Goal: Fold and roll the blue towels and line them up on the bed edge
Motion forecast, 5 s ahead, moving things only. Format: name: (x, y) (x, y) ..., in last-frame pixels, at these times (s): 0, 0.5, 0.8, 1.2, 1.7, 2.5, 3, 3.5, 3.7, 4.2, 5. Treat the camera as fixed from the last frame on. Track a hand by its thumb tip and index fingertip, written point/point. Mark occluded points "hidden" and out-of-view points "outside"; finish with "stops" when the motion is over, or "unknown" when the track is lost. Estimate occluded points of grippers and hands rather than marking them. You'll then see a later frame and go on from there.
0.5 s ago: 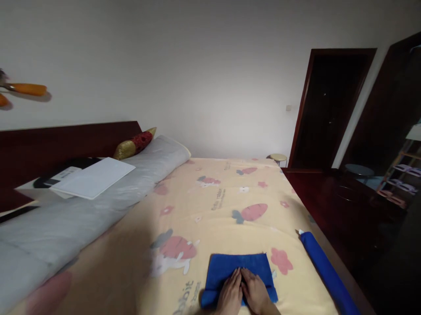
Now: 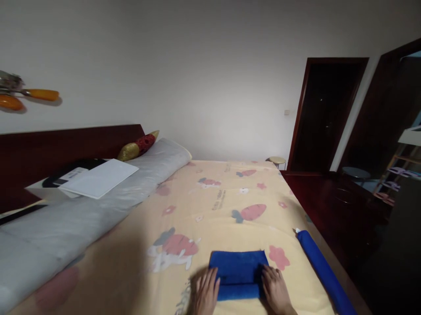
blue towel: (239, 276) (239, 272) (239, 268) (240, 272) (239, 272) (238, 275) (238, 274) (237, 275) (238, 281) (238, 283) (237, 286)
left hand: (216, 284)/(218, 271) (219, 294)/(230, 278) (226, 289)/(236, 274) (224, 290)/(228, 273) (223, 302)/(238, 285) (218, 286)/(223, 271) (225, 294)/(235, 274) (225, 291)/(229, 275) (228, 292)/(229, 278) (229, 303)/(240, 278) (219, 297)/(225, 282)
right hand: (263, 282)/(260, 272) (257, 293)/(250, 277) (246, 289)/(238, 274) (256, 291)/(251, 273) (254, 295)/(244, 282) (252, 286)/(249, 274) (247, 293)/(241, 276) (254, 288)/(251, 279) (255, 288)/(252, 280) (242, 302)/(238, 279) (255, 290)/(251, 286)

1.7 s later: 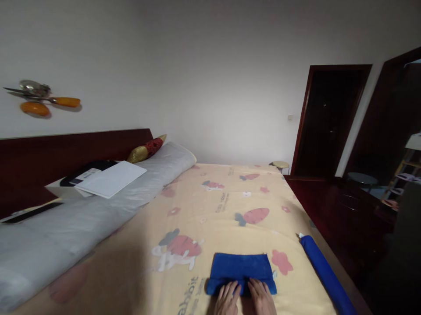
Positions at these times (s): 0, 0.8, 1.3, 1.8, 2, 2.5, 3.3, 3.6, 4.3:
blue towel: (241, 275) (240, 278) (241, 277) (240, 278) (240, 284) (241, 286) (239, 289) (240, 287) (239, 283)
left hand: (225, 304)/(240, 288) (220, 288)/(225, 273) (227, 297)/(238, 277) (227, 293)/(231, 278) (230, 295)/(232, 280) (231, 306)/(242, 280) (221, 299)/(227, 284) (223, 290)/(227, 277) (233, 298)/(240, 272)
right hand: (256, 299)/(246, 285) (255, 291)/(251, 278) (250, 297)/(244, 278) (257, 292)/(253, 283) (257, 292)/(255, 283) (244, 305)/(240, 282) (257, 293)/(254, 290) (254, 289)/(251, 273) (246, 293)/(238, 271)

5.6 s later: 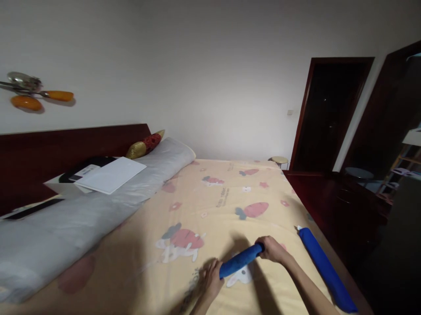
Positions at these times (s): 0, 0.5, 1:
blue towel: (241, 261) (253, 284) (274, 273)
right hand: (262, 255)/(256, 250) (251, 272)/(255, 263) (273, 259)/(277, 254)

